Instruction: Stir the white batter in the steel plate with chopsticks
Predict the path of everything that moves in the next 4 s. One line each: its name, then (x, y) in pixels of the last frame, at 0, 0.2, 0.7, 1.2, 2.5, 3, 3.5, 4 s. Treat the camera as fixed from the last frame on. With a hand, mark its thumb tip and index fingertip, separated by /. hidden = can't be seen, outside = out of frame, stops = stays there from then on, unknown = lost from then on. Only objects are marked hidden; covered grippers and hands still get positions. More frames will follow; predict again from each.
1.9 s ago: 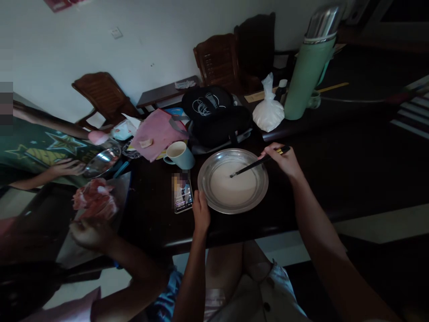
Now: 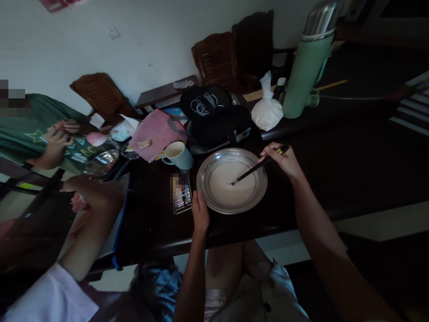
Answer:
black chopsticks with gold trim: (260, 165) (251, 168) (253, 163) (257, 163) (256, 162) (260, 161) stops

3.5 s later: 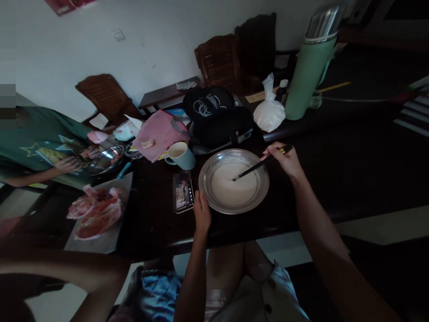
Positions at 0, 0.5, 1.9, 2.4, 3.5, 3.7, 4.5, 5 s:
black chopsticks with gold trim: (263, 163) (262, 164) (263, 166) (260, 168) (253, 167) (262, 161) (256, 163) (258, 161)
right hand: (265, 148)/(262, 155) (265, 149)/(262, 157) (264, 150)/(261, 157) (263, 151)/(260, 158) (259, 155)/(256, 160) (266, 147)/(263, 154) stops

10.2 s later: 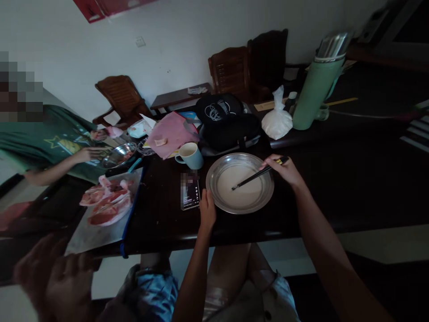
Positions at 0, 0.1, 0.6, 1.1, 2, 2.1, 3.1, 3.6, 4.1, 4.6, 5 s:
black chopsticks with gold trim: (261, 173) (261, 168) (264, 166) (269, 167) (268, 167) (267, 169) (260, 173) (259, 171) (260, 168) stops
right hand: (267, 159)/(264, 165) (268, 157)/(265, 162) (270, 156)/(267, 161) (273, 153)/(269, 159) (273, 153)/(270, 159) (271, 155)/(268, 161) (267, 159)/(263, 165) stops

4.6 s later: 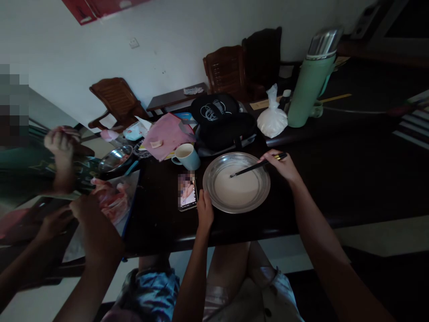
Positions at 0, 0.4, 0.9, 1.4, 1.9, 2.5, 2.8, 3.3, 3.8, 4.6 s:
left hand: (206, 191)/(211, 195) (206, 191)/(211, 196) (206, 191)/(211, 195) (205, 193)/(209, 201) (201, 186)/(205, 194) (205, 195)/(207, 203) stops

